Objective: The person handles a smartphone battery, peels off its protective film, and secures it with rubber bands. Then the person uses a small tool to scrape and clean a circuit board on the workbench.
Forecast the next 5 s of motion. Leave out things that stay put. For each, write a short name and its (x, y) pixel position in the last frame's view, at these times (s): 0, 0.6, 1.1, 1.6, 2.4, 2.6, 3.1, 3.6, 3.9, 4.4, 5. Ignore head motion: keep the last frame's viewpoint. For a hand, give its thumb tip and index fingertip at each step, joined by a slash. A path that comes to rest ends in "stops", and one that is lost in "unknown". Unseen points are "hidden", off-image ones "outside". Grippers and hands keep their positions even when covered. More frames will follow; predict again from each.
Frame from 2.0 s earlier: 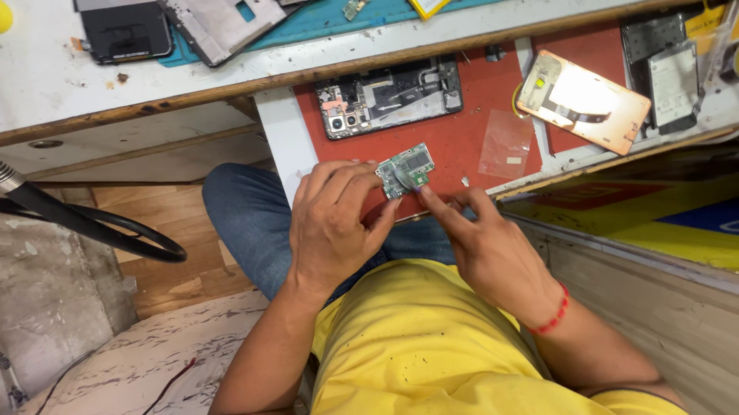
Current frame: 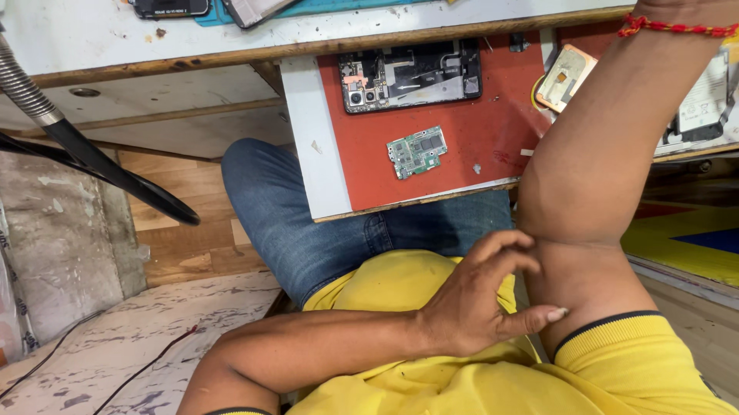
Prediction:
purple and teal toothbrush: hidden hidden hidden (611, 32) (420, 149) (429, 150) (417, 146) (430, 174) (405, 171) (401, 160) (400, 155)
small green circuit board: (417, 152) (417, 152) (417, 152) (417, 152) (410, 153) (410, 154) (412, 153) (410, 154) (410, 155) (393, 152) (393, 151)
left hand: (555, 325)/(527, 269) (551, 318)/(519, 252) (568, 317)/(534, 272) (515, 315)/(491, 291) (395, 179)/(369, 148) (396, 179)/(371, 144) (397, 183)/(377, 145) (396, 180)/(375, 145) (396, 181)/(376, 144) (386, 175)/(369, 143) (387, 177)/(369, 144)

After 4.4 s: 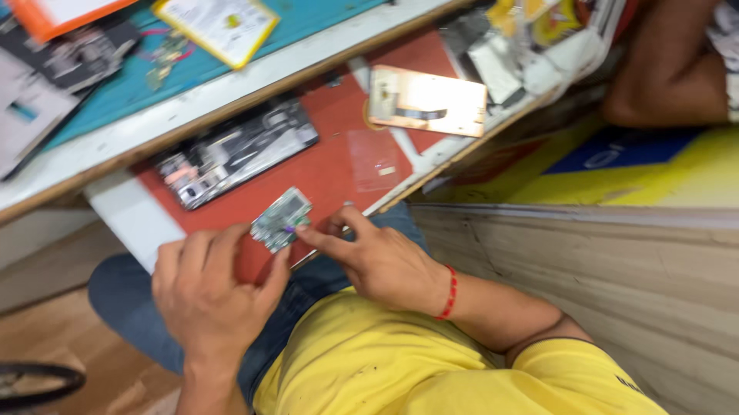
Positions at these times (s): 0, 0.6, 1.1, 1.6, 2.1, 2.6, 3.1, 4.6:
purple and teal toothbrush: (289, 229) (285, 226) (295, 222) (291, 227) (288, 232) (300, 209) stops

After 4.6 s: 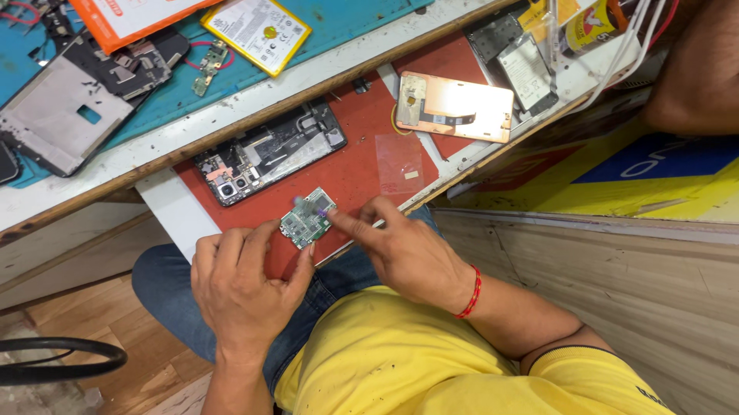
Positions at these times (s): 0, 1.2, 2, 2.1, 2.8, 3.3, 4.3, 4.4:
purple and teal toothbrush: (321, 213) (333, 201) (332, 223) (334, 206) (329, 211) (326, 211) (317, 232) (324, 222)
right hand: (367, 247)/(330, 217) (371, 249)/(333, 219) (383, 245)/(341, 224) (384, 244)/(343, 222) (377, 250)/(333, 223) (367, 250)/(330, 224) stops

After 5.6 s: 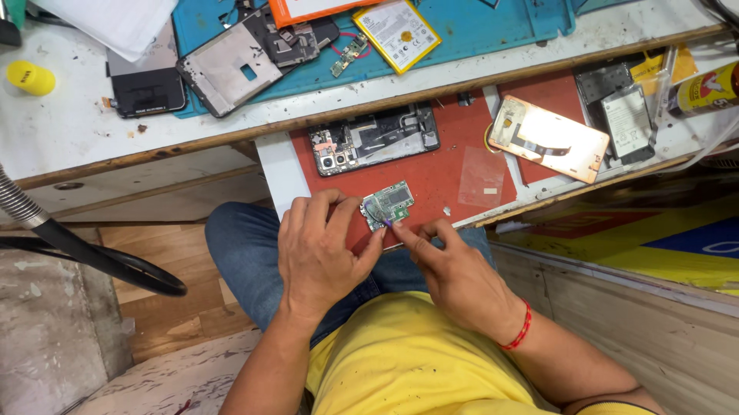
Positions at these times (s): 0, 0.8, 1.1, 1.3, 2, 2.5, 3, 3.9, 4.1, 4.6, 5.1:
purple and teal toothbrush: (386, 221) (392, 213) (393, 212) (394, 215) (387, 221) (400, 205) (395, 206) (396, 207) (396, 208) (395, 209) (595, 136)
right hand: (427, 256)/(399, 219) (432, 245)/(408, 207) (430, 253)/(404, 216) (430, 246)/(405, 212) (431, 254)/(401, 219) (433, 245)/(409, 209) (427, 248)/(405, 213) (427, 249)/(404, 212) (428, 248)/(404, 212) (423, 250)/(406, 214) (567, 176)/(595, 137)

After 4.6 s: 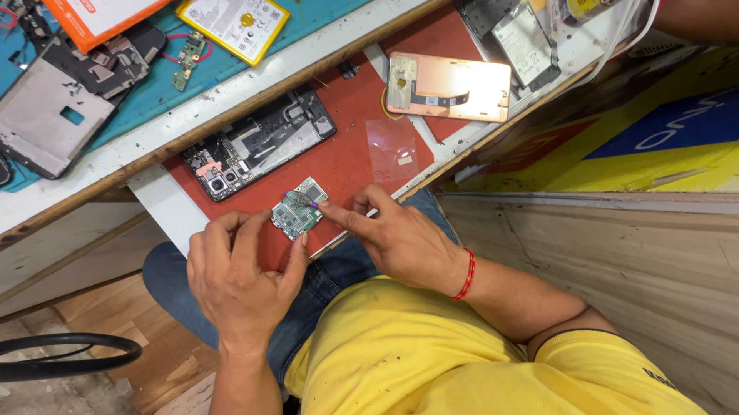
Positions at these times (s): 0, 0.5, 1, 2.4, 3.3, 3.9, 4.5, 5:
purple and teal toothbrush: (312, 204) (489, 67) (519, 57) (445, 202) (481, 87) (325, 186) (315, 190) (312, 193)
copper-backed phone display panel: (448, 88) (445, 86) (456, 87) (485, 66) (468, 64) stops
right hand: (355, 236)/(324, 206) (475, 117)/(489, 68) (486, 112)/(496, 57) (516, 132)/(429, 106) (475, 119)/(469, 84) (366, 233)/(324, 201) (362, 232)/(317, 201) (359, 231)/(314, 202)

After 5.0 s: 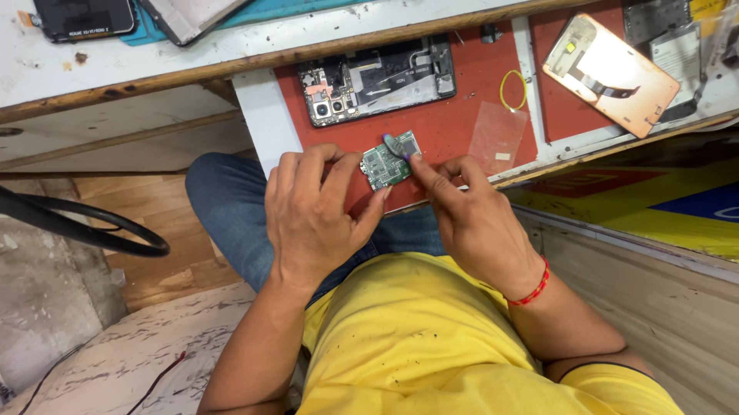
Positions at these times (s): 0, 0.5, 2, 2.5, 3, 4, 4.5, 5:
purple and teal toothbrush: (405, 154) (388, 179) (409, 163) (410, 152) (395, 176) (376, 187) stops
left hand: (383, 193)/(359, 157) (380, 193)/(358, 157) (383, 191)/(359, 156) (383, 193)/(359, 157) (380, 201)/(352, 140) (372, 203)/(349, 169) stops
right hand: (436, 207)/(406, 164) (427, 232)/(395, 186) (446, 213)/(417, 168) (438, 209)/(411, 168) (433, 218)/(398, 178) (420, 234)/(387, 192) stops

